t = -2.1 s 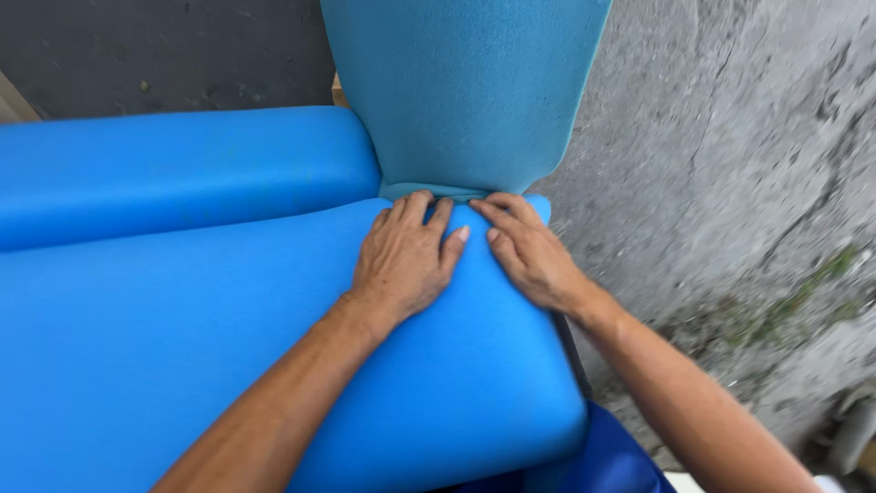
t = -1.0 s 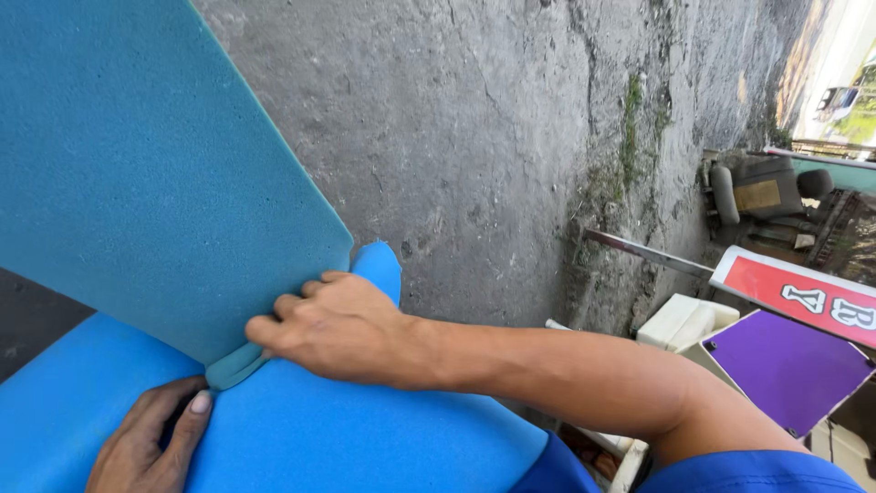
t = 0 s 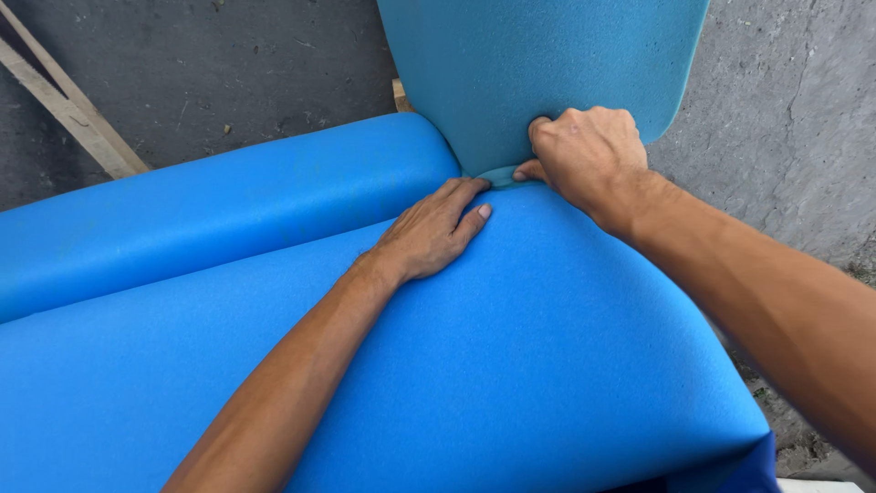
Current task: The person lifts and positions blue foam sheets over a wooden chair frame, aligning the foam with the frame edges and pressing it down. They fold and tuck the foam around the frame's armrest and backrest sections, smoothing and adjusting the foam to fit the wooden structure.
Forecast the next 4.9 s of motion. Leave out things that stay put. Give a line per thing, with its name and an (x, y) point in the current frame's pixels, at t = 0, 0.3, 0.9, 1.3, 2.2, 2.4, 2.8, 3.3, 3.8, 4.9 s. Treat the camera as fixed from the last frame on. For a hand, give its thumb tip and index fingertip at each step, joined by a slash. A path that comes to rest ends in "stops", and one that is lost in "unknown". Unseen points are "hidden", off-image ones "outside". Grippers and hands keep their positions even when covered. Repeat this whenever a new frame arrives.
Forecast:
teal foam sheet: (537, 79) (532, 79) (537, 52) (536, 42) (548, 53) (550, 64) (548, 47) (545, 50) (539, 40) (523, 43)
left hand: (486, 210)/(482, 189) (486, 211)/(484, 201) (493, 204)/(489, 214) (492, 221)/(489, 223) (503, 225)/(502, 231) (500, 222)/(499, 223) (478, 205)/(479, 207) (530, 204)/(531, 190) (555, 217)/(549, 214) (544, 222)/(538, 215)
right hand: (514, 180)/(555, 154) (511, 163)/(546, 145) (517, 184)/(554, 148) (512, 182)/(537, 159) (515, 176)/(528, 177) (501, 170)/(512, 174) (510, 169)/(522, 172) (580, 188)/(591, 162) (560, 185)/(581, 152) (543, 174)/(558, 157)

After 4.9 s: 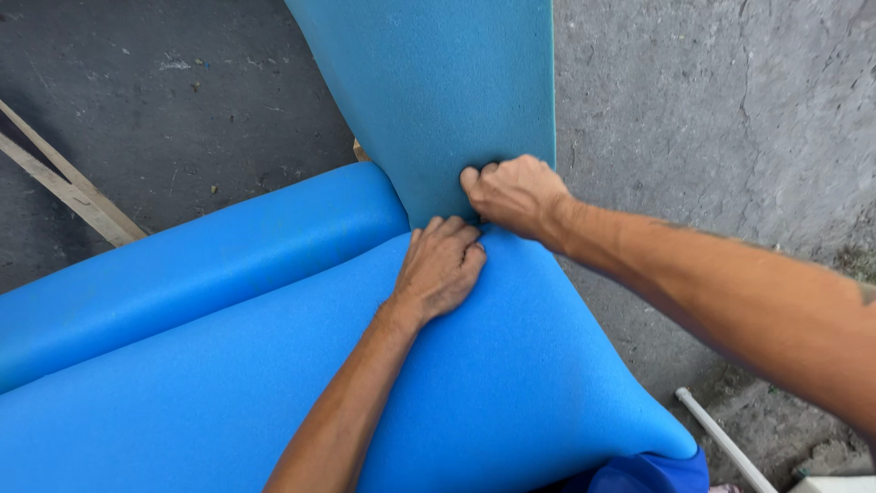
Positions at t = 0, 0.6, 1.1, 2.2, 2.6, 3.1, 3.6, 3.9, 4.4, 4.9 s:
teal foam sheet: (441, 99) (437, 81) (425, 83) (440, 91) (427, 99) (426, 90) (418, 92) (413, 82) (439, 95) (451, 122)
left hand: (479, 249)/(478, 242) (490, 234)/(487, 225) (508, 242)/(509, 232) (514, 233)/(517, 207) (523, 225)/(517, 222) (493, 239)/(487, 218) (499, 228)/(496, 223) (499, 228)/(497, 224) (524, 230)/(521, 214) (518, 184)/(529, 182)
right hand: (481, 204)/(490, 188) (533, 200)/(567, 154) (509, 220)/(500, 181) (538, 192)/(520, 169) (550, 114)/(501, 139) (552, 121)/(509, 135) (519, 210)/(507, 195) (514, 231)/(502, 205) (518, 204)/(509, 196) (586, 128)/(527, 137)

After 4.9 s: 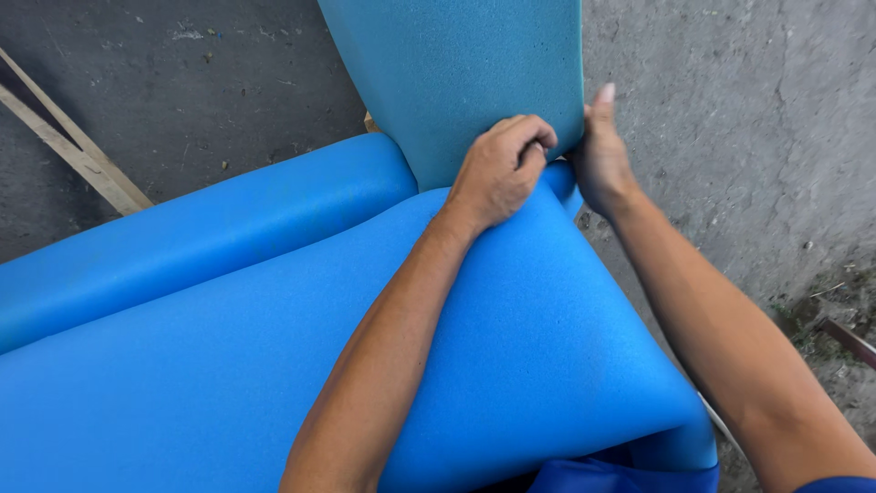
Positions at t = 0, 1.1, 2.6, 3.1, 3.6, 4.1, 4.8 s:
teal foam sheet: (465, 82) (452, 50) (361, 12) (360, 12) (364, 13) (392, 17) (456, 49)
left hand: (536, 147)/(547, 146) (494, 179)/(506, 173) (511, 191)/(518, 190) (522, 193)/(533, 191) (532, 206)/(541, 188) (614, 206)/(613, 179) (429, 200)/(425, 191)
right hand: (612, 89)/(546, 103) (569, 125)/(561, 118) (527, 252)/(524, 228) (550, 226)/(530, 236) (525, 218)/(511, 210) (537, 200)/(523, 184) (564, 90)/(538, 129)

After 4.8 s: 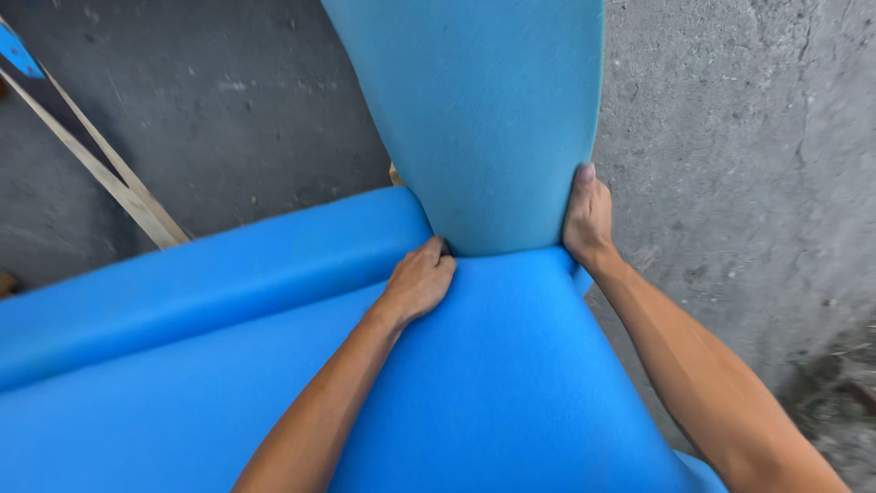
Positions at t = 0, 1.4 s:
teal foam sheet: (482, 120) (523, 102)
left hand: (448, 258)/(444, 246) (448, 168)/(446, 190)
right hand: (583, 165)/(556, 193) (647, 87)/(634, 63)

